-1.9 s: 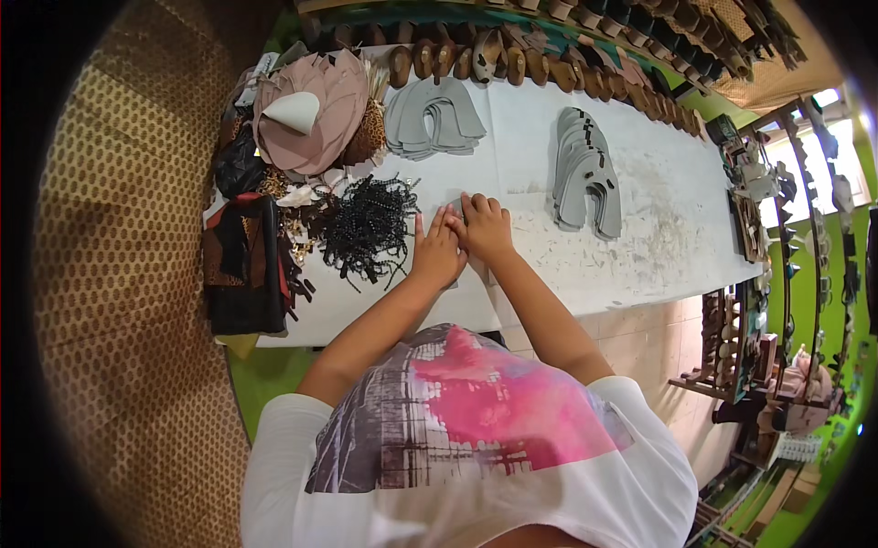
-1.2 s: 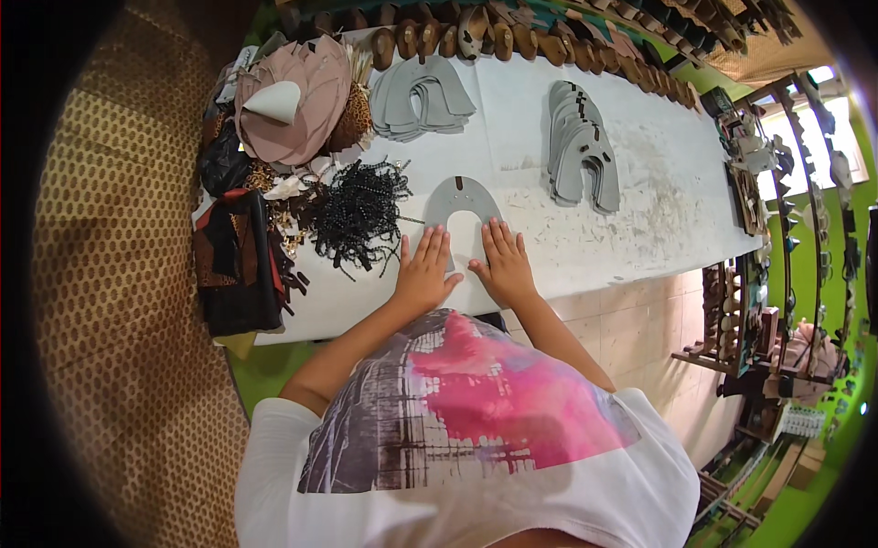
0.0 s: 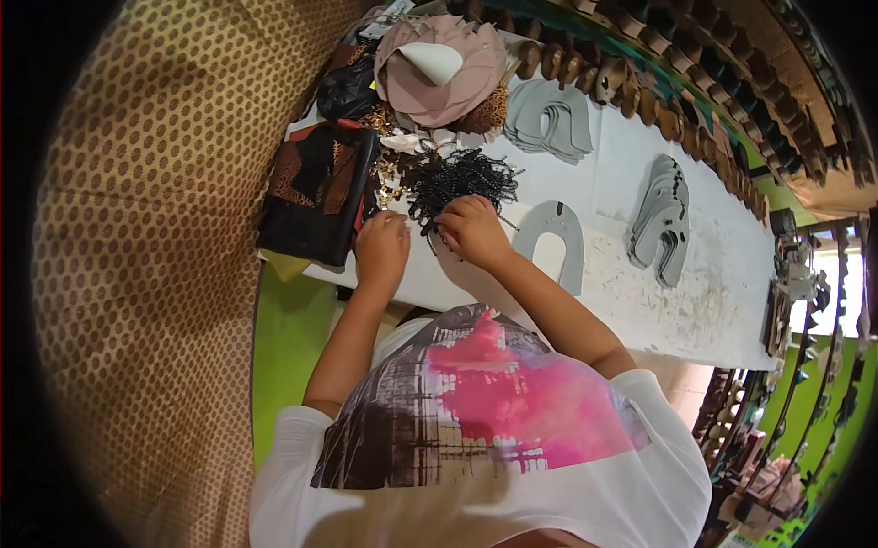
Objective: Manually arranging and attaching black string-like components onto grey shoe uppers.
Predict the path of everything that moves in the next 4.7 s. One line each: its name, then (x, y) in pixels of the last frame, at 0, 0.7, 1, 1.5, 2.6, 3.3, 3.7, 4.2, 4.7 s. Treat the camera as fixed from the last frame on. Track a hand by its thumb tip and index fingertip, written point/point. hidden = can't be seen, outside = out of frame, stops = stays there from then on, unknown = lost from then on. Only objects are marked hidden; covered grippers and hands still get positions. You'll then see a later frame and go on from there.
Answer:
small dark strip: hidden hidden (447, 187) (497, 205) (519, 223) (520, 232) (524, 232) (557, 247) (563, 231)
left hand: (406, 230)/(406, 220) (383, 237)/(376, 226) (426, 211)/(420, 198) (492, 213)/(488, 206) (520, 226)/(515, 222) (517, 241)/(514, 244) (521, 237)/(520, 234) (522, 264)/(523, 254) (519, 271)/(520, 265)
right hand: (446, 230)/(441, 220) (417, 184)/(416, 177) (451, 190)/(452, 186) (501, 209)/(500, 207) (521, 232)/(518, 235) (524, 234)/(523, 240) (530, 236)/(525, 233) (559, 245)/(556, 240) (563, 236)/(563, 233)

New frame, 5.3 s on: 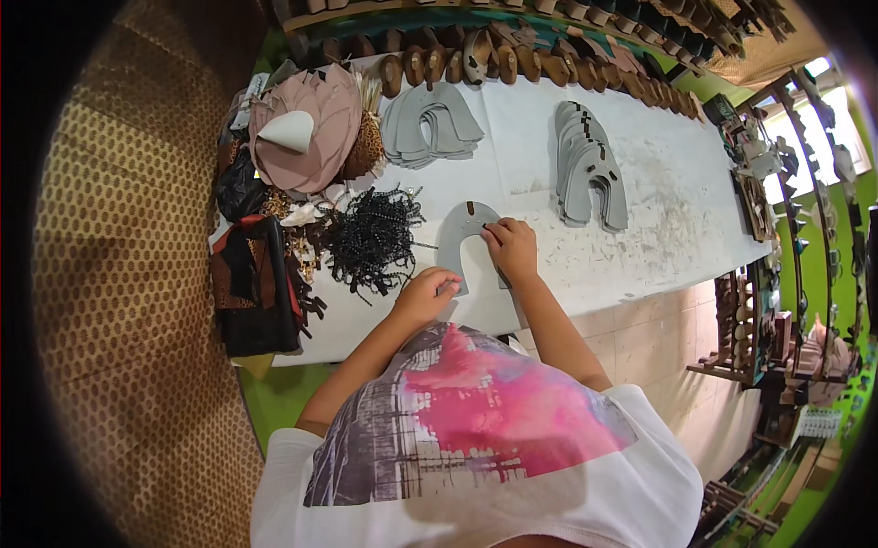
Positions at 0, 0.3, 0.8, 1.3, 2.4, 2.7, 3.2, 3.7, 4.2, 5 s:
grey U-shaped shoe upper: (469, 222) (471, 221) (477, 221) (479, 223) (482, 220) (483, 229) (491, 224) (488, 231) (484, 222) (479, 221)
left hand: (457, 288)/(456, 282) (459, 275)/(462, 266) (474, 248)/(468, 217) (465, 239)/(450, 206) (472, 227)/(455, 217) (485, 238)/(471, 240) (475, 224)/(471, 223) (473, 225)/(467, 226) (466, 222)/(459, 222) (470, 217)/(453, 216)

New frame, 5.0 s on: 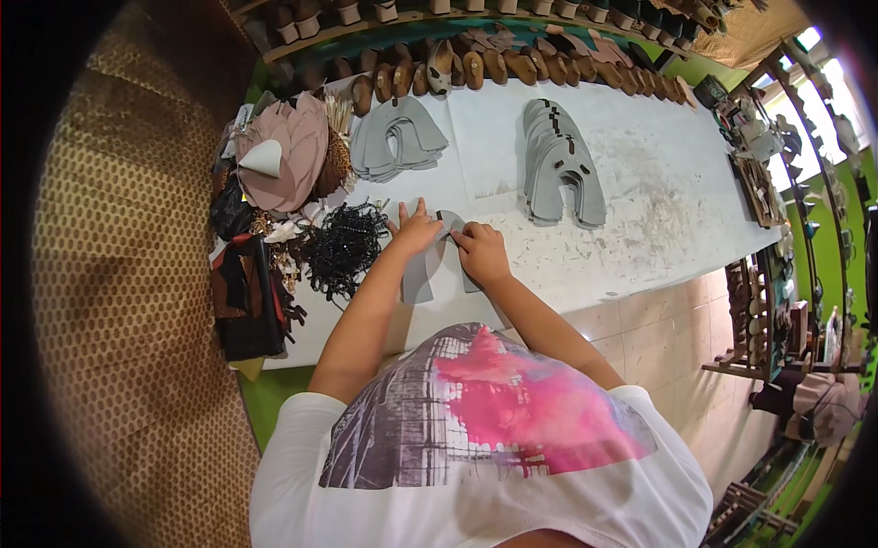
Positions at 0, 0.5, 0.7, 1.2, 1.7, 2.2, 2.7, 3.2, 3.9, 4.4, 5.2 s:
small dark strip: hidden hidden hidden hidden hidden hidden hidden hidden hidden (321, 293) (338, 286)
left hand: (443, 224)/(430, 224) (440, 234)/(442, 218) (445, 247)/(448, 227) (448, 250)/(448, 226) (447, 250)/(447, 225) (447, 250)/(448, 225) (449, 249)/(448, 225) (450, 280)/(429, 249) (431, 303)/(427, 284) (314, 296)/(312, 293) (336, 289)/(337, 283)
right hand: (461, 244)/(454, 235) (467, 245)/(459, 233) (465, 244)/(458, 232) (464, 244)/(459, 235) (460, 240)/(461, 233) (462, 242)/(459, 231) (458, 248)/(456, 234) (461, 274)/(466, 244) (460, 263)/(460, 246) (332, 302)/(330, 296) (342, 293)/(341, 284)

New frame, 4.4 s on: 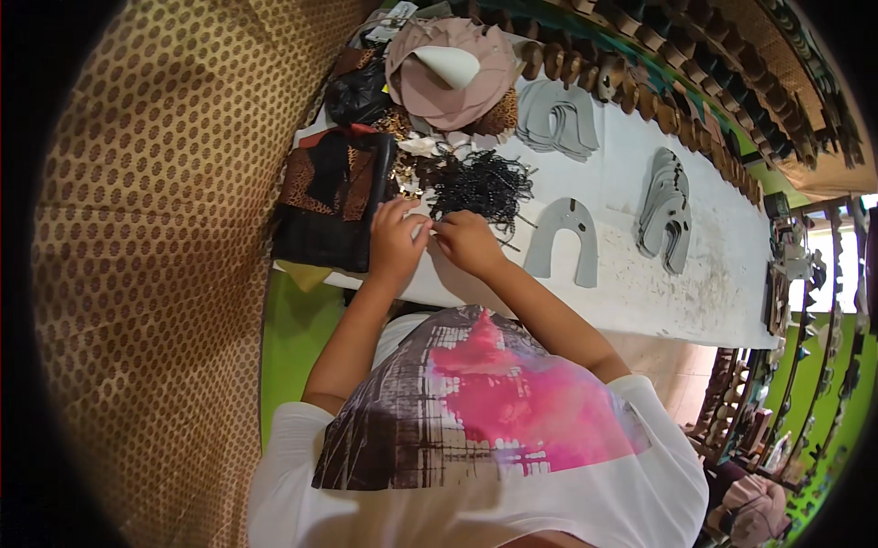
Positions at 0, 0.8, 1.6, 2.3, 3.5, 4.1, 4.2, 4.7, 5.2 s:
grey U-shaped shoe upper: (567, 219) (567, 219) (566, 219) (560, 219) (554, 216) (551, 220) (550, 221) (548, 218) (545, 226)
small dark strip: (434, 226) (458, 227) (547, 223) stops
left hand: (429, 226)/(426, 222) (451, 228)/(450, 223) (541, 222)/(538, 221) (539, 224)/(538, 219) (542, 233)/(547, 222) (547, 252)/(542, 221) (546, 254)/(539, 220) unknown
right hand: (439, 239)/(438, 233) (465, 236)/(466, 227) (576, 250)/(573, 243) (566, 220)/(569, 205) (547, 226)/(552, 221) (547, 216)/(545, 221) (548, 215)/(546, 216) (552, 213)/(552, 215) (558, 192)/(550, 222)

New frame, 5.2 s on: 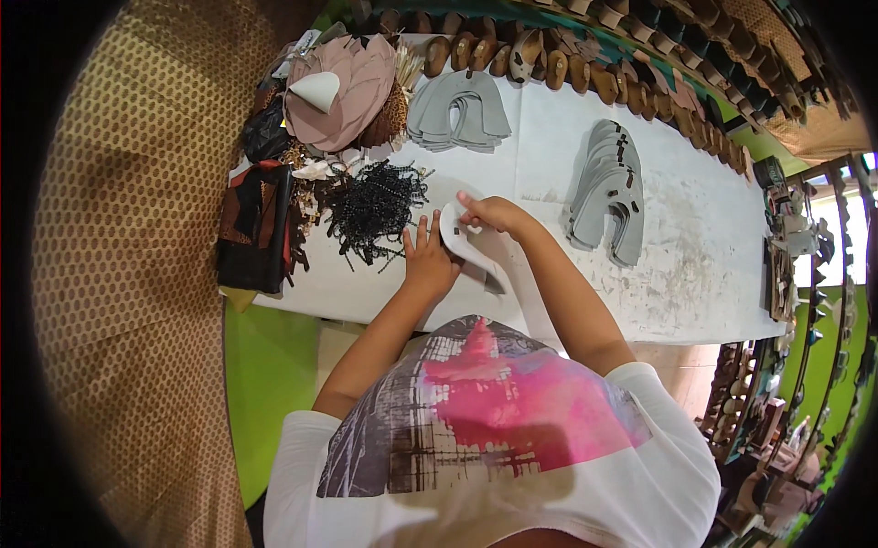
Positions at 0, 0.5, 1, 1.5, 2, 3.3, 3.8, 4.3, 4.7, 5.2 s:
grey U-shaped shoe upper: (454, 229) (470, 215) (474, 217) (475, 215) (473, 219) (615, 191) (613, 192) (622, 195) stops
small dark strip: hidden (483, 221) (487, 222) (486, 224) (483, 227) hidden hidden (630, 205) stops
small dark strip: (456, 222) (458, 220) (457, 218) (457, 219) (454, 225) hidden (611, 195) stops
left hand: (461, 259)/(452, 225) (465, 255)/(454, 219) (462, 253)/(441, 215) (455, 248)/(446, 216) (441, 228)/(432, 224) (594, 215)/(606, 188) (570, 237)/(579, 208) (441, 239)/(442, 220) (359, 239)/(357, 224) (332, 266)/(324, 252)
right hand: (461, 191)/(468, 223) (474, 217)/(482, 211) (496, 214)/(502, 201) (493, 249)/(497, 226) (494, 245)/(500, 227) unknown

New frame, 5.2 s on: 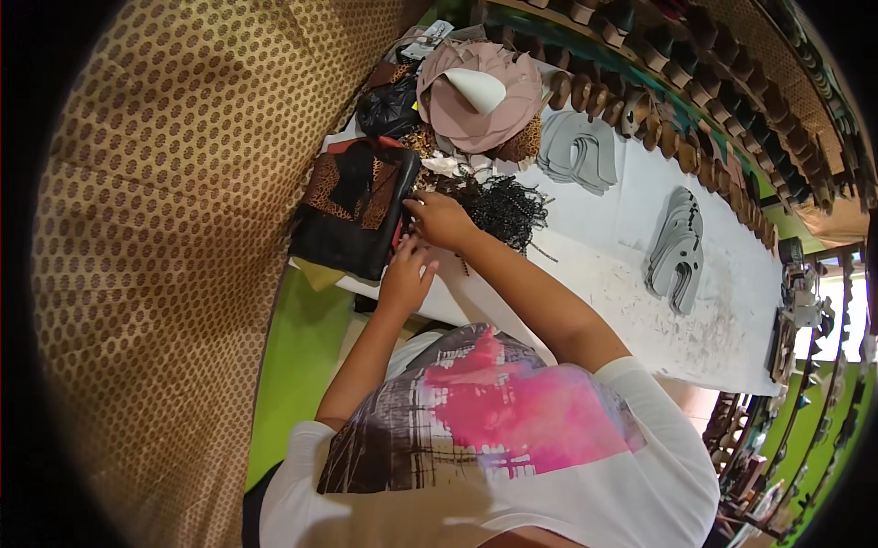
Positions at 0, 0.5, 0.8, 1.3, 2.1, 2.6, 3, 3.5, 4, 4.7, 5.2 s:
bunch of short dark strips: (410, 230) (409, 233) (412, 236) (423, 246) (422, 238) (427, 243) (428, 244) (430, 254) (428, 256) (413, 256) (425, 268)
left hand: (436, 265)/(425, 248) (433, 278)/(427, 262) (433, 281)/(426, 259) (451, 295)/(448, 278) (422, 279)/(429, 262) (406, 258)/(412, 229) (409, 257)/(414, 236) (413, 267)/(416, 241) (410, 266)/(413, 240) (391, 265)/(395, 239) (410, 271)/(415, 252)
right hand: (416, 228)/(409, 202) (416, 229)/(412, 215) (429, 229)/(421, 218) (435, 244)/(426, 236) (447, 233)/(438, 223) (444, 228)/(434, 218) (442, 228)/(433, 222) (442, 243)/(436, 233) (429, 220)/(429, 215) (416, 269)/(411, 247) (433, 272)/(426, 267)

